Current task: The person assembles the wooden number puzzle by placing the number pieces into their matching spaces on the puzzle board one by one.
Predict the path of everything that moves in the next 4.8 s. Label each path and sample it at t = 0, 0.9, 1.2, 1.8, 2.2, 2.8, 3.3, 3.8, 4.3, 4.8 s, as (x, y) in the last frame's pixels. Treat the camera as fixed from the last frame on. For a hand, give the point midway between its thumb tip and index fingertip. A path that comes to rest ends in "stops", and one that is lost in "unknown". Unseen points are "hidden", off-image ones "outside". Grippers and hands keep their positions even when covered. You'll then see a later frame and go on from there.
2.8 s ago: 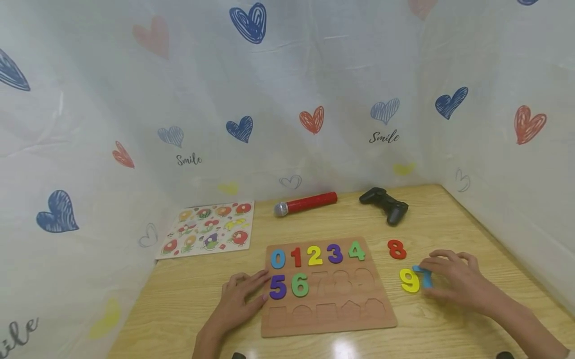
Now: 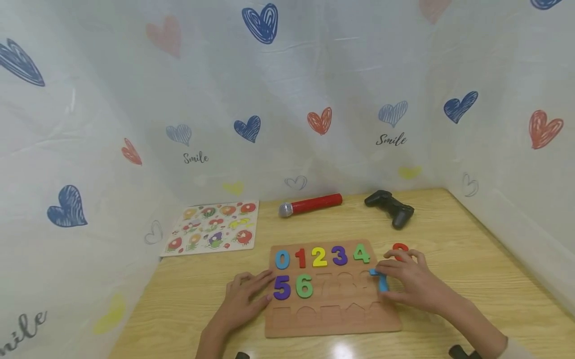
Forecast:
blue number 7 piece: (381, 279) (367, 282) (359, 281) (352, 281) (345, 281) (335, 281) (330, 281) (327, 282) stops
right hand: (375, 286) (362, 287) (354, 287) (346, 287) (338, 286) (329, 287) (322, 288) (320, 288) (318, 289) (330, 285)

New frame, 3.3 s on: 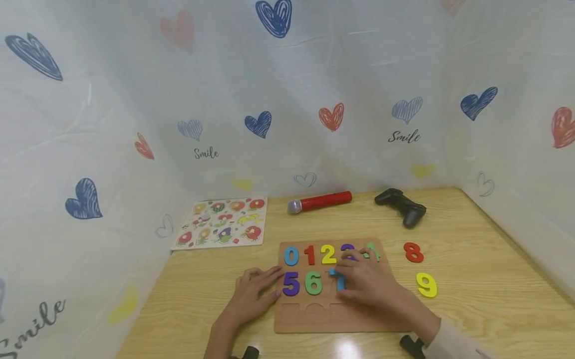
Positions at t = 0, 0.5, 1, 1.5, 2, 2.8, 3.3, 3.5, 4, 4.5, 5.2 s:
right hand: (332, 286) (329, 285) (328, 287) (340, 283) (364, 277) (384, 270) (394, 266) (398, 263) (404, 259) (409, 257) (410, 259)

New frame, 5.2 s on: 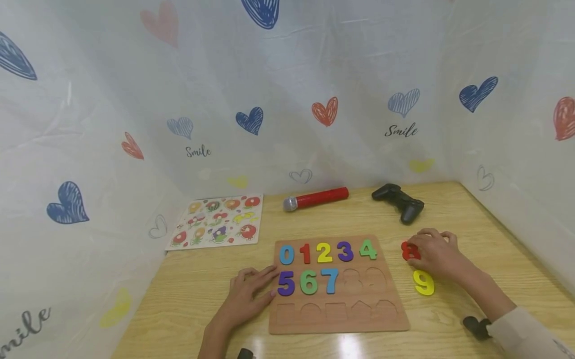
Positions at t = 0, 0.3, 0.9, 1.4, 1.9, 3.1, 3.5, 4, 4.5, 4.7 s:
red number 8 piece: (411, 250) (410, 252) (405, 257) (399, 261) (392, 265) (374, 275) (366, 278) (358, 278) (352, 279) (352, 280)
right hand: (407, 257) (407, 259) (402, 263) (395, 269) (389, 273) (370, 283) (362, 284) (353, 286) (349, 288) (349, 288)

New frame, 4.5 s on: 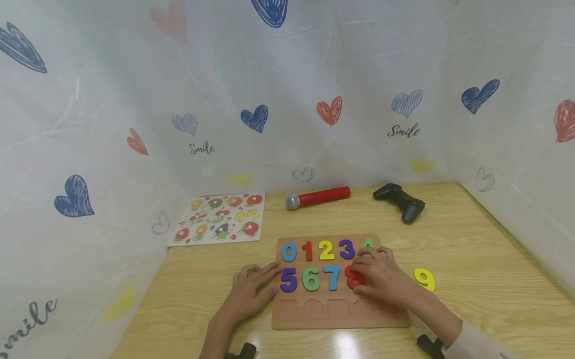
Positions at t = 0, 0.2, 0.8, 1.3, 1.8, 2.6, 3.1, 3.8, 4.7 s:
yellow number 9 piece: (425, 279) (425, 279) (425, 279) (425, 279) (425, 279) (429, 279) (422, 279) (410, 276) (389, 274)
right hand: (351, 285) (352, 285) (370, 282) (390, 281) (403, 282) (420, 286) (413, 286) (401, 283) (383, 281)

